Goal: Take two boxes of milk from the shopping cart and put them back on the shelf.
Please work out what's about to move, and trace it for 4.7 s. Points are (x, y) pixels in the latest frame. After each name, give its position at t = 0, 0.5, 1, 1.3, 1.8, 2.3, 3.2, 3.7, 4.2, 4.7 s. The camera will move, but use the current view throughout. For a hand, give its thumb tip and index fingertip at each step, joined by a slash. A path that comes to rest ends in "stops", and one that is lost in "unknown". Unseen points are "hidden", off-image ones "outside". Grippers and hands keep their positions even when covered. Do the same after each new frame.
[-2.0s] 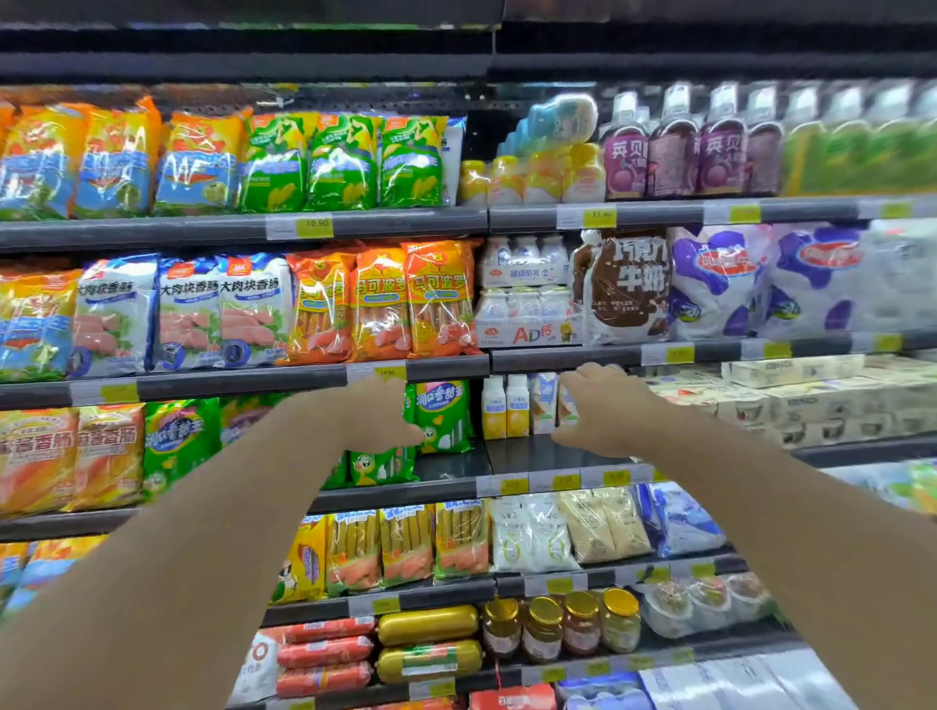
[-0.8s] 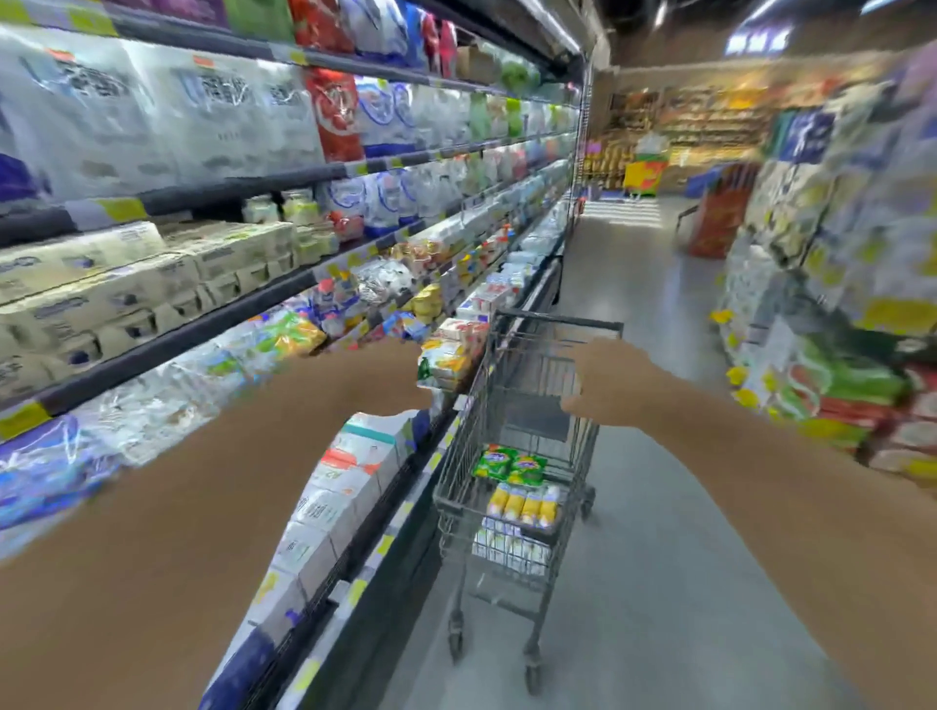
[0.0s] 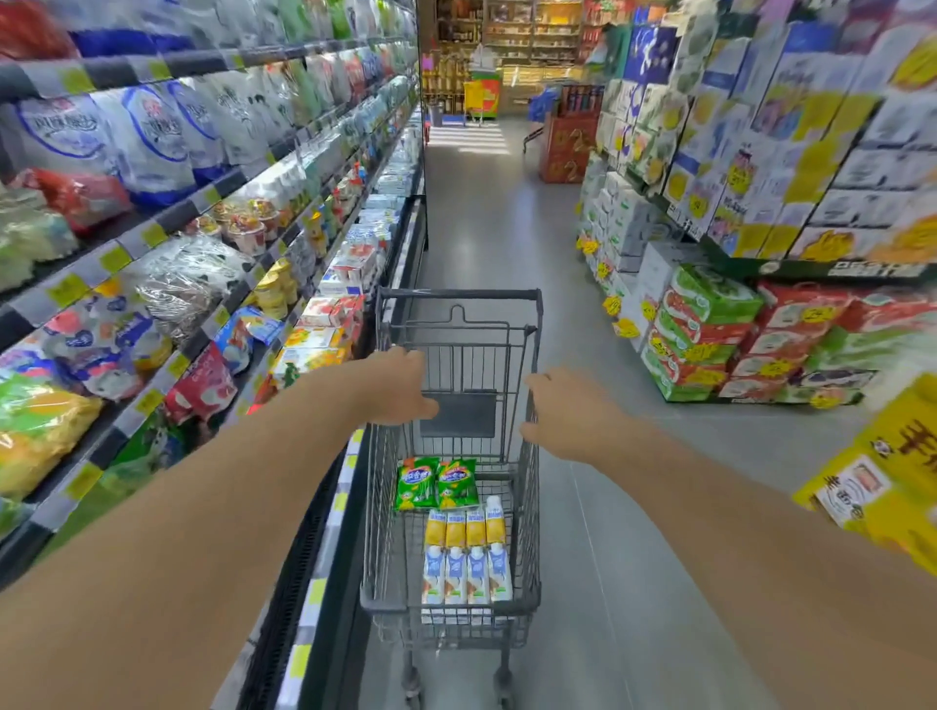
blue and white milk carton: (433, 578) (433, 578) (433, 578) (433, 578) (435, 586) (433, 588) (406, 409) (331, 280) (134, 377) hidden
blue and white milk carton: (499, 575) (499, 575) (499, 575) (499, 575) (499, 580) (500, 592) (470, 405) (427, 272) (272, 313) hidden
left hand: (438, 402)/(415, 358) (459, 445)/(444, 420) (462, 495)/(444, 479) (454, 548)/(438, 534) (452, 583)/(425, 581) (450, 582)/(419, 588) (422, 406)/(406, 410) (350, 274)/(330, 285) (173, 356)/(134, 373) unknown
right hand: (522, 419)/(535, 401) (514, 449)/(517, 442) (487, 503)/(494, 501) (483, 542)/(491, 540) (488, 577)/(500, 576) (482, 592)/(503, 591) (459, 412)/(474, 409) (415, 281)/(429, 278) (250, 326)/(271, 314) unknown

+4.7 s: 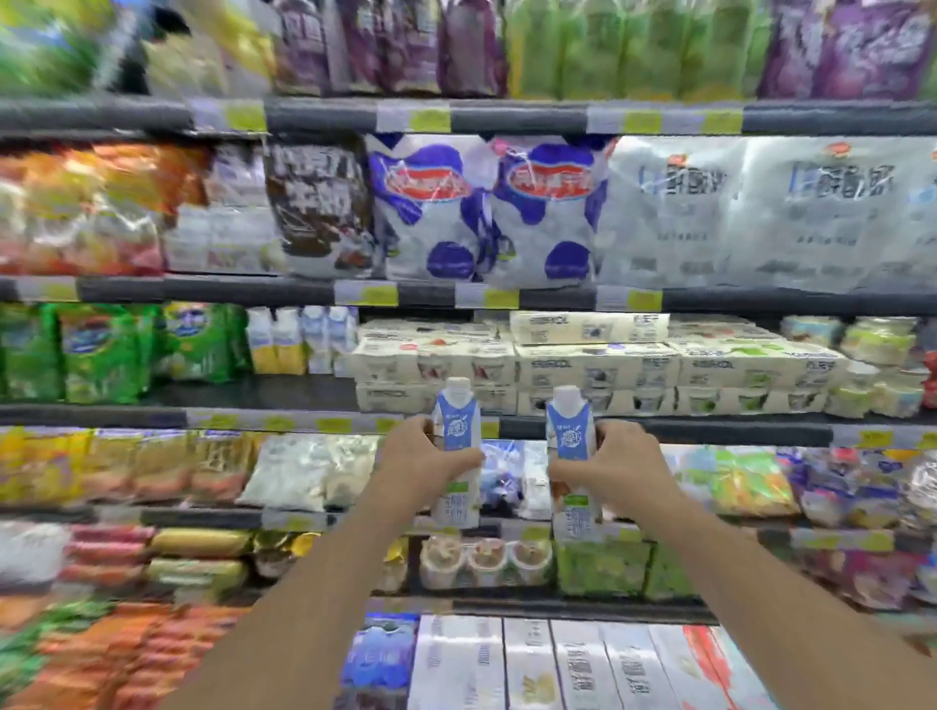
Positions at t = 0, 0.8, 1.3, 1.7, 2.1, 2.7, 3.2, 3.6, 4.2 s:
blue and white milk carton: (457, 451) (192, 399) (235, 358) (280, 347) (291, 346) stops
blue and white milk carton: (571, 460) (270, 385) (303, 355) (316, 352) (323, 351) stops
left hand: (484, 454)/(457, 448) (218, 397)/(202, 395) (257, 360)/(246, 355) (300, 352)/(289, 346) (309, 351)/(296, 343) (309, 371)/(295, 363) (305, 377)/(293, 362) (282, 379)/(276, 372) (467, 507)/(476, 469)
right hand: (550, 471)/(572, 471) (248, 403)/(276, 391) (290, 364)/(310, 349) (300, 358)/(323, 341) (308, 358)/(332, 341) (317, 361)/(341, 342) (313, 361)/(340, 340) (293, 366)/(309, 358) (516, 543)/(558, 519)

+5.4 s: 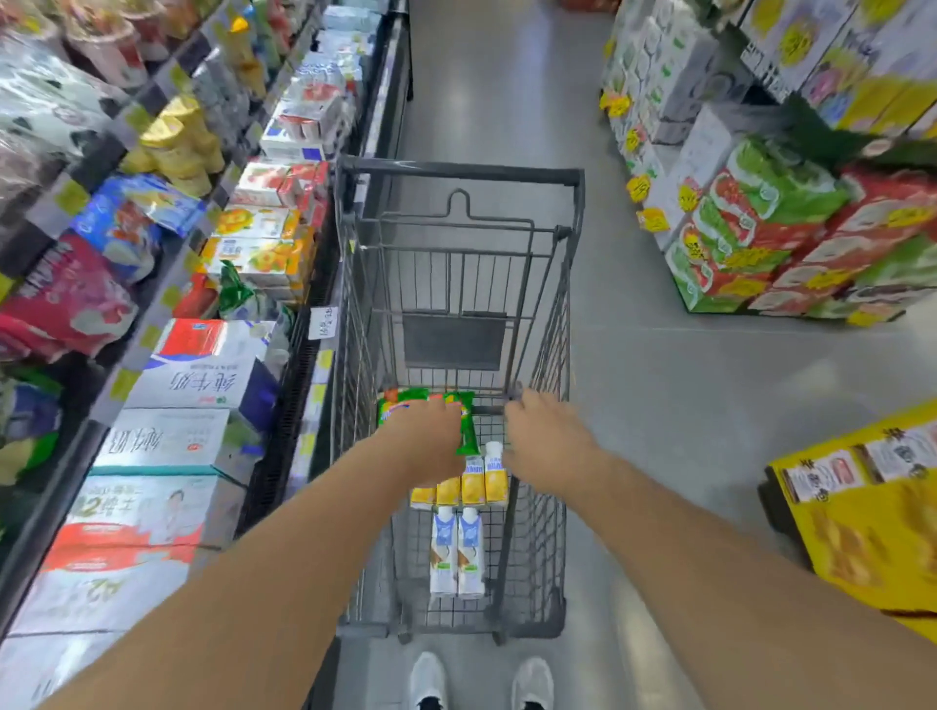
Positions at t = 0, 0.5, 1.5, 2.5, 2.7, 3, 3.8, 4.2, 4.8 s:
blue and white milk carton: (444, 552) (444, 552) (451, 554) (222, 254) outside hidden hidden hidden hidden
blue and white milk carton: (470, 552) (470, 552) (478, 555) (371, 238) (192, 196) hidden hidden hidden hidden
left hand: (464, 455)/(448, 424) (457, 534)/(439, 509) (460, 558)/(450, 557) (261, 261)/(185, 257) outside unknown
right hand: (506, 447)/(513, 414) (480, 526)/(487, 525) (463, 551)/(481, 536) (356, 240)/(380, 222) (151, 203)/(190, 160) unknown

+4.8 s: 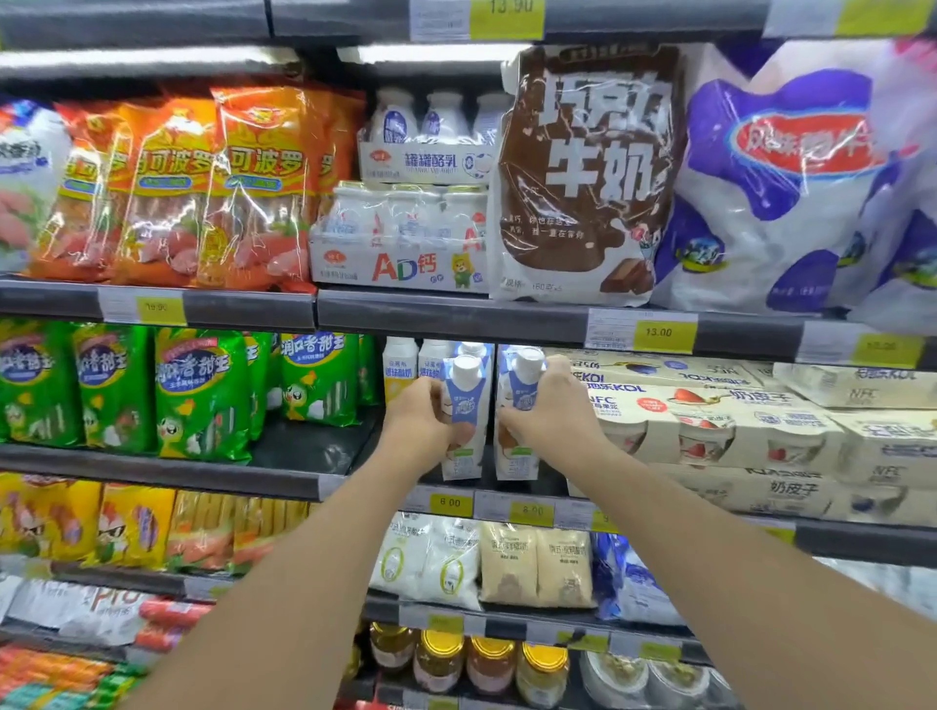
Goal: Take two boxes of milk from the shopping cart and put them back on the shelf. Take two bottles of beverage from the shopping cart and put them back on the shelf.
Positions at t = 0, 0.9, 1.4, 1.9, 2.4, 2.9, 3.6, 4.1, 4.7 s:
blue and white milk carton: (520, 413) (519, 420) (519, 420) (513, 419) (528, 432) stops
left hand: (470, 436)/(450, 409) (474, 439)/(459, 422) (475, 436)/(460, 417) (457, 456)/(431, 441) (658, 574)/(641, 551) outside unknown
right hand: (505, 409)/(534, 384) (507, 420)/(541, 398) (507, 422)/(541, 396) (501, 429)/(545, 410) (676, 550)/(692, 527) unknown

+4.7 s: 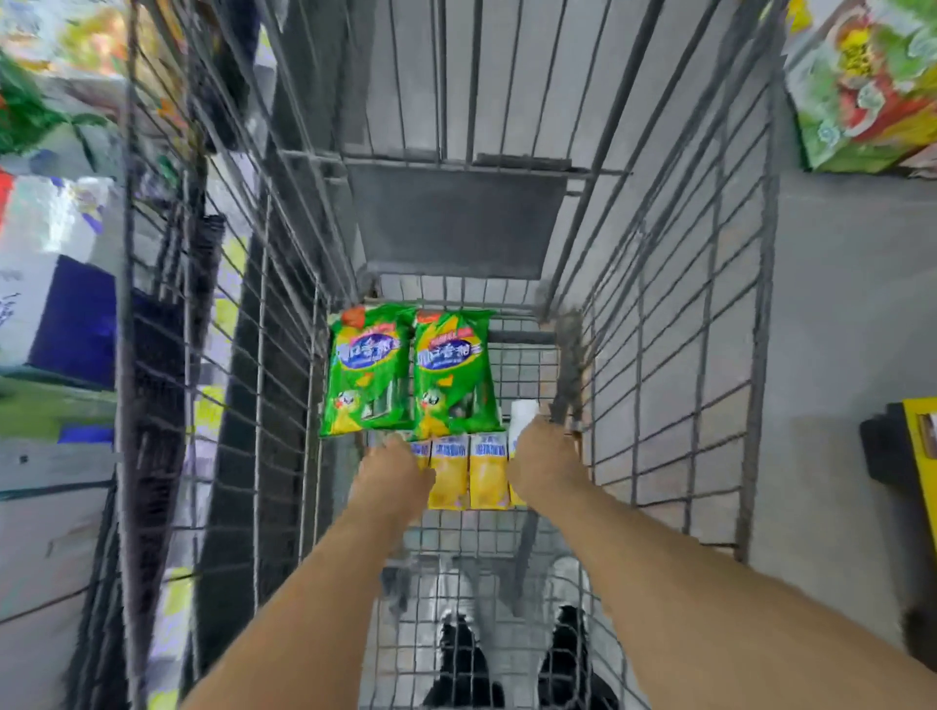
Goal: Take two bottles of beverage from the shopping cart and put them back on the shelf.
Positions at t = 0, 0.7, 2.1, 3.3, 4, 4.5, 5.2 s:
yellow and white drink bottle: (416, 466) (414, 486) hidden hidden hidden hidden hidden
yellow and white drink bottle: (523, 447) (526, 469) hidden hidden hidden hidden hidden
left hand: (432, 471)/(399, 460) (431, 483)/(399, 495) unknown
right hand: (527, 455)/(537, 433) (505, 496)/(544, 455) unknown

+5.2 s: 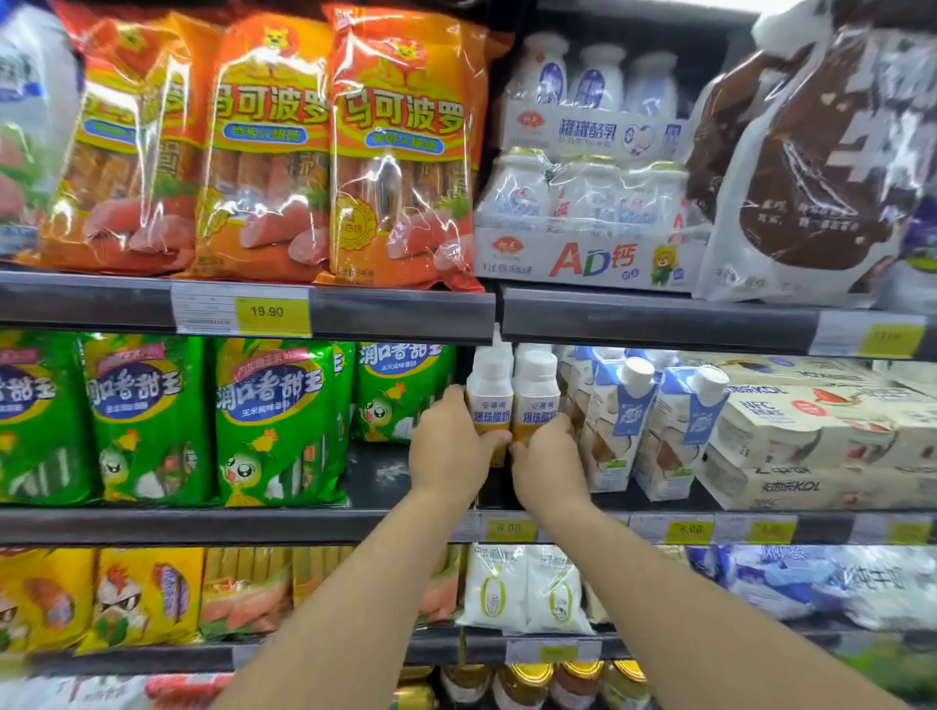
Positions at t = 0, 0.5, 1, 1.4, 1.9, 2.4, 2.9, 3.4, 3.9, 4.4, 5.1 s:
left hand: (510, 432)/(474, 405) (512, 426)/(478, 397) (522, 422)/(485, 398) (513, 423)/(482, 399) (489, 444)/(456, 419) (780, 623)/(716, 529) outside outside unknown
right hand: (516, 446)/(545, 429) (515, 438)/(553, 415) (510, 448)/(557, 421) (508, 450)/(547, 427) (516, 460)/(532, 466) (885, 655)/(872, 579) outside unknown

